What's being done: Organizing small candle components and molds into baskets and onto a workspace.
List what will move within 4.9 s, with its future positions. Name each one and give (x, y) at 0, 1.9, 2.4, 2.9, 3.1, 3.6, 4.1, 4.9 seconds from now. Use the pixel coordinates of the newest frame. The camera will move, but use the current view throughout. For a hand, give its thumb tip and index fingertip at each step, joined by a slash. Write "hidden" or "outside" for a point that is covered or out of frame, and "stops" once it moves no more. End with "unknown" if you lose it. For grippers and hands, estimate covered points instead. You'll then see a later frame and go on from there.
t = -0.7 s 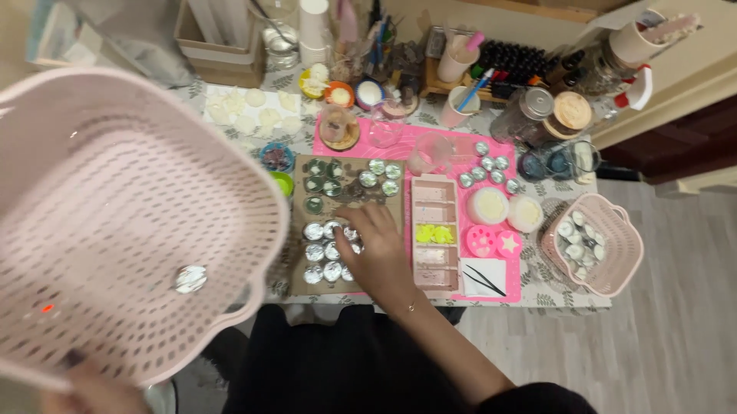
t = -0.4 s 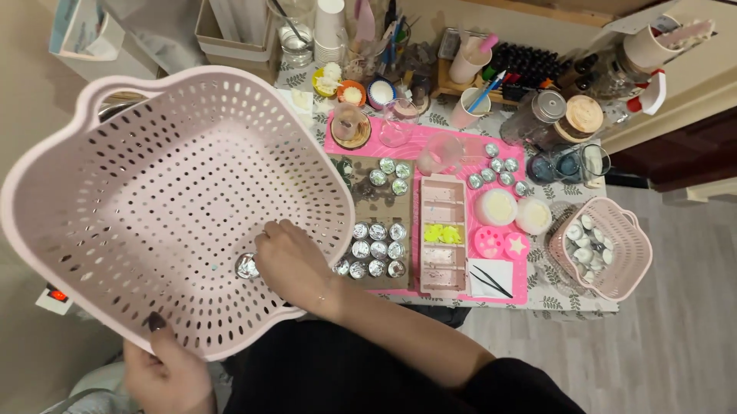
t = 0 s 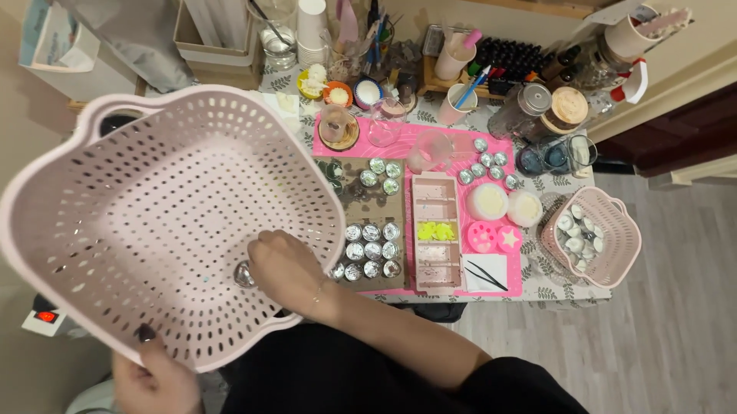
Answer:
large pink perforated basket: (175, 224) (175, 216) (285, 211) (405, 205) (574, 239) (629, 259) (704, 327) (593, 282)
small pink basket of tealights: (592, 237) (592, 237) (592, 237) (592, 237) (592, 237) (592, 237) (592, 237) (686, 246)
left hand: (146, 333)/(142, 317) (121, 332)/(88, 310) unknown
right hand: (255, 263)/(259, 261) (380, 246)/(372, 261) (355, 240)/(352, 238) (498, 276)/(493, 260) (602, 319)/(587, 307) (641, 325)/(628, 315) (670, 389)/(671, 384) (596, 328)/(586, 320)

